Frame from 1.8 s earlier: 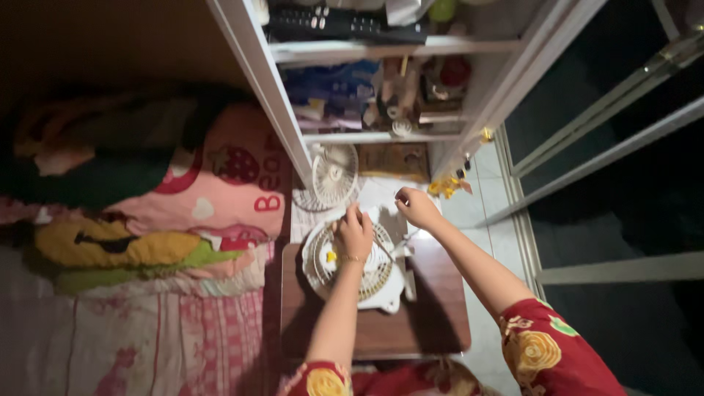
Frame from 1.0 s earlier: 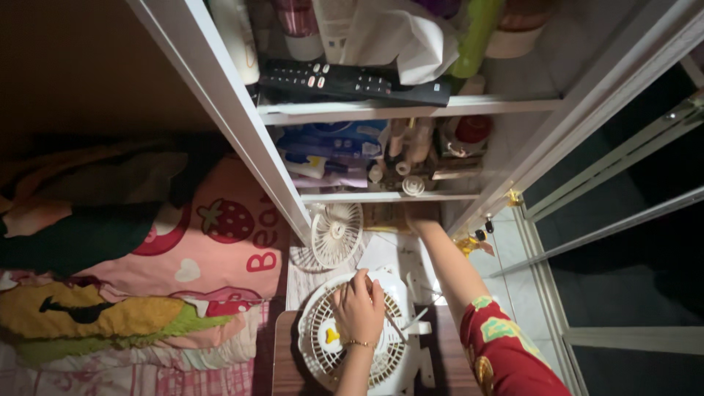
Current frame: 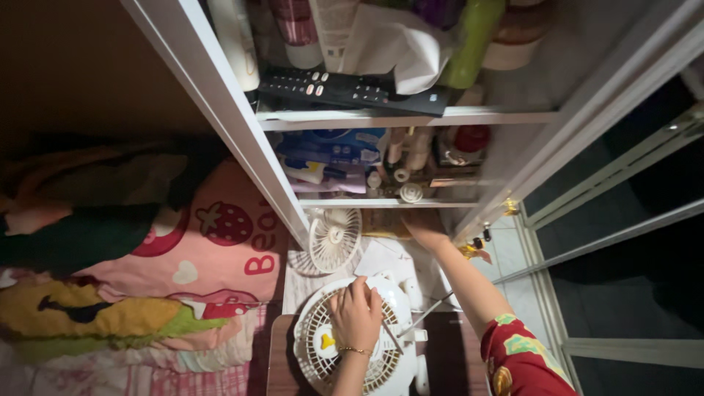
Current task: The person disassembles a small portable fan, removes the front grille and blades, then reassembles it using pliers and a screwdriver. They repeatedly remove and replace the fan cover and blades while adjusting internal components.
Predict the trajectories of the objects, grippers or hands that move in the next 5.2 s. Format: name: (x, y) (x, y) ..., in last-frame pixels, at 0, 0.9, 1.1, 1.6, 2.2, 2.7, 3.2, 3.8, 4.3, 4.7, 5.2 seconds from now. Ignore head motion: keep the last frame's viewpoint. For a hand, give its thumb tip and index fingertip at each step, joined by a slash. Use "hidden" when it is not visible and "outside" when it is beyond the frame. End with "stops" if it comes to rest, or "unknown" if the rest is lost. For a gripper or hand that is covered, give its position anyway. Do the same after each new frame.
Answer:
brown-handled screwdriver: (385, 328) (367, 341) (372, 347) (374, 359) (356, 359) (359, 363) (361, 361) (361, 361) (373, 354) (401, 349) (406, 356)
small metal pliers: hidden (429, 301) (407, 337) outside (418, 375) (413, 363) (411, 360) (411, 355) (426, 373) (429, 394) (429, 394)
left hand: (375, 291)/(364, 279) (367, 299)/(363, 292) (384, 310)/(382, 311) (399, 351)/(391, 351) (374, 318)/(369, 324) (373, 319)/(368, 326) (375, 320)/(372, 325) (376, 317)/(372, 324) (373, 325)/(374, 320) (410, 358)/(411, 339) (396, 364)/(392, 320)
right hand: (402, 217)/(406, 213) (439, 276)/(433, 277) (416, 315)/(417, 310) outside/(402, 376) (420, 368)/(426, 361) (415, 360)/(419, 354) (417, 360)/(422, 356) (424, 361)/(427, 358) (432, 370)/(437, 365) (427, 348)/(424, 341) (412, 354)/(414, 352)

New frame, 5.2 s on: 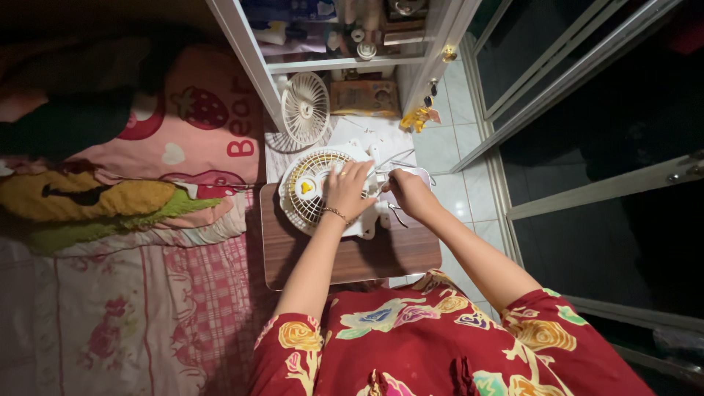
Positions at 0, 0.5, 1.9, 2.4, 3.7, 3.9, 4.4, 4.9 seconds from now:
brown-handled screwdriver: (384, 186) (382, 185) (383, 182) (384, 180) (387, 167) (400, 164) (379, 186) (406, 183)
left hand: (375, 202)/(370, 165) (362, 212)/(364, 172) (389, 188)/(387, 178) (391, 189)/(388, 177) (380, 183)/(381, 167) (380, 182)/(378, 175) (378, 186)/(368, 174) (374, 202)/(381, 194)
right hand: (388, 183)/(390, 182) (387, 185)/(390, 182) (388, 186)/(384, 182) (384, 184)/(394, 174) (390, 167)/(393, 164) (407, 161)/(410, 159) (383, 185)/(381, 190) (408, 178)/(411, 171)

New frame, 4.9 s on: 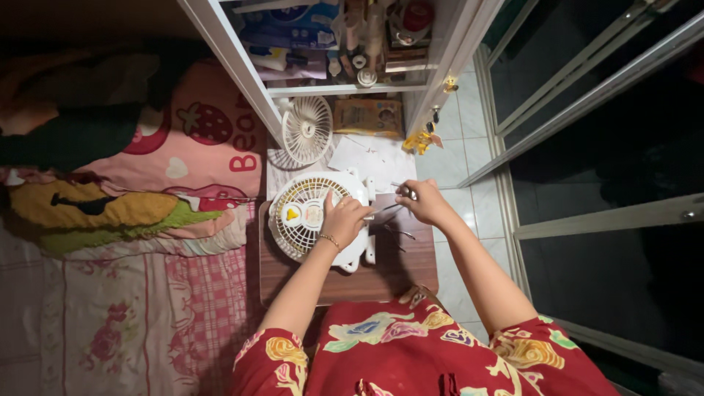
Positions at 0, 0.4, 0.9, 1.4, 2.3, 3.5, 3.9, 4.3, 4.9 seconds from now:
brown-handled screwdriver: (395, 205) (384, 197) (382, 199) (383, 200) (367, 209) (370, 199) stops
left hand: (363, 222)/(371, 214) (359, 235)/(367, 230) (363, 231)/(363, 230) (363, 233)/(362, 231) (369, 216)/(368, 204) (373, 206)/(369, 200) (371, 209)/(370, 197) (375, 207)/(363, 199) (375, 205)/(365, 197)
right hand: (397, 200)/(400, 193) (382, 192)/(392, 188) (381, 199)/(390, 192) (384, 201)/(392, 196) (367, 212)/(378, 205) (370, 201)/(378, 197) (374, 206)/(367, 200) (369, 204)/(375, 200) (371, 200)/(374, 198)

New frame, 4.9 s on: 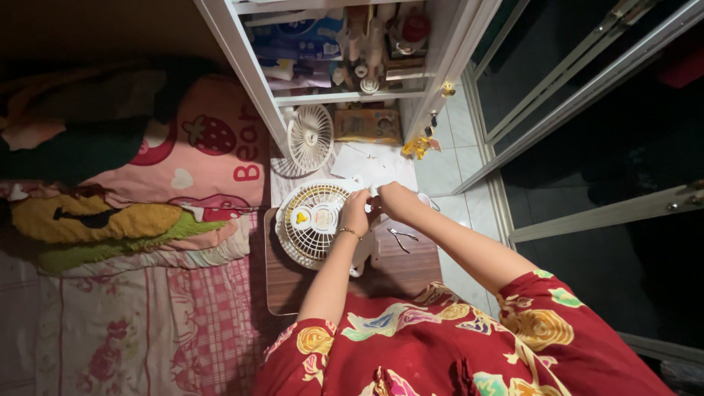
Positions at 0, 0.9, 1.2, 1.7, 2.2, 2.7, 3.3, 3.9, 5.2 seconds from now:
small white portable fan: (323, 223) (322, 224) (322, 224) (325, 224) (333, 211) (338, 195) stops
brown-handled screwdriver: (374, 202) (371, 202) (372, 202) (371, 204) (393, 205) (391, 232) (375, 220) (368, 216) (362, 206)
left hand: (381, 210)/(371, 202) (375, 212)/(374, 204) (377, 214)/(373, 206) (360, 246)/(352, 190) (348, 242)/(368, 195) (357, 213)/(369, 205) (340, 237)/(337, 232) (356, 220)/(361, 210) (372, 217)/(369, 214)
right hand: (377, 205)/(380, 203) (380, 205)/(377, 204) (374, 204)/(382, 202) (378, 213)/(373, 210) (400, 205)/(408, 204) (393, 229)/(401, 224) (372, 219)/(383, 216) (373, 219)/(377, 212) (369, 213)/(361, 211)

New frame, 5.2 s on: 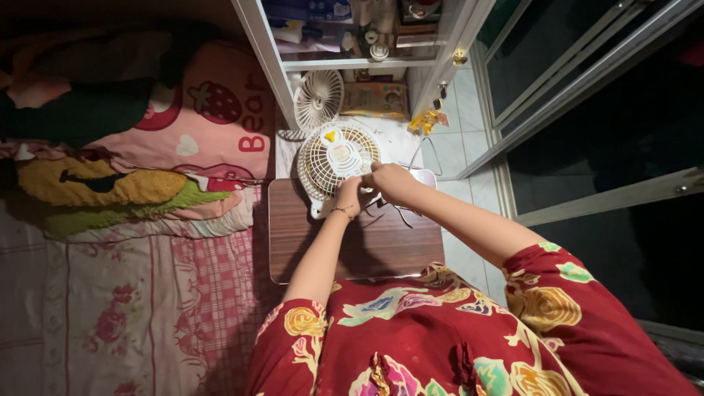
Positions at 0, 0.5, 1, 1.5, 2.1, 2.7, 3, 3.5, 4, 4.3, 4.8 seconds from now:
brown-handled screwdriver: (368, 178) (368, 178) (364, 176) (359, 179) (354, 174) (347, 165) (353, 165) stops
small metal pliers: (404, 213) (404, 213) (404, 213) (404, 213) (398, 211) (381, 196) (379, 197) (378, 195) (373, 189) stops
left hand: (377, 190)/(374, 187) (378, 191)/(373, 188) (378, 187)/(370, 180) (367, 173)/(357, 169) (361, 171)/(355, 166) (354, 161)/(350, 156) (355, 160)/(358, 160) stops
right hand: (375, 185)/(367, 184) (374, 186)/(369, 182) (369, 184)/(374, 177) (386, 170)/(390, 165) (406, 225)/(406, 219) (387, 208)/(392, 209) (389, 217)/(393, 211) (384, 210)/(390, 208) (382, 210)/(387, 207) (381, 208)/(386, 205) (379, 206)/(383, 202)

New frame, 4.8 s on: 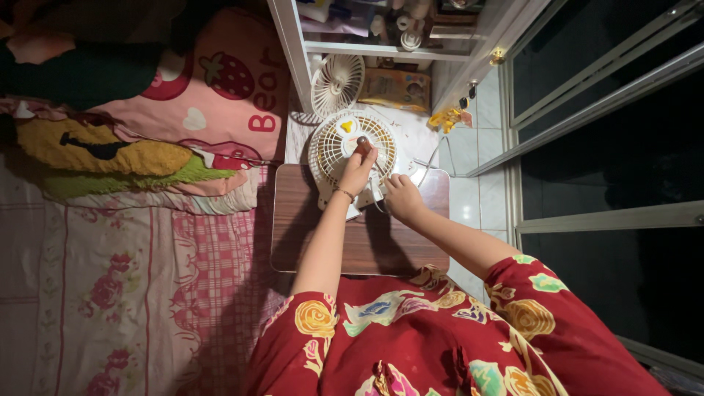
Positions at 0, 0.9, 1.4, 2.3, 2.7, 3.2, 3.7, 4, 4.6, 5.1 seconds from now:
brown-handled screwdriver: (371, 155) (369, 156) (369, 157) (368, 156) (367, 156) (368, 156) (369, 158) (392, 177) (380, 184) (377, 182)
small metal pliers: (386, 188) (392, 192) (388, 192) (387, 192) (386, 194) (392, 193) (397, 222) (402, 225) stops
left hand: (374, 151)/(376, 152) (373, 151)/(376, 152) (373, 152)/(376, 153) (375, 152)/(375, 158) (373, 152)/(374, 154) (374, 152)/(376, 152) (381, 163)/(379, 158) (393, 187)/(390, 175) (378, 192)/(379, 176) (381, 194)/(376, 180)
right hand: (389, 201)/(394, 197) (396, 203)/(401, 205) (392, 205)/(397, 203) (394, 201)/(398, 203) (394, 203)/(396, 204) (394, 199)/(397, 199) (403, 228)/(403, 223) (403, 185)/(406, 176) (380, 190)/(381, 180) (382, 192)/(377, 183)

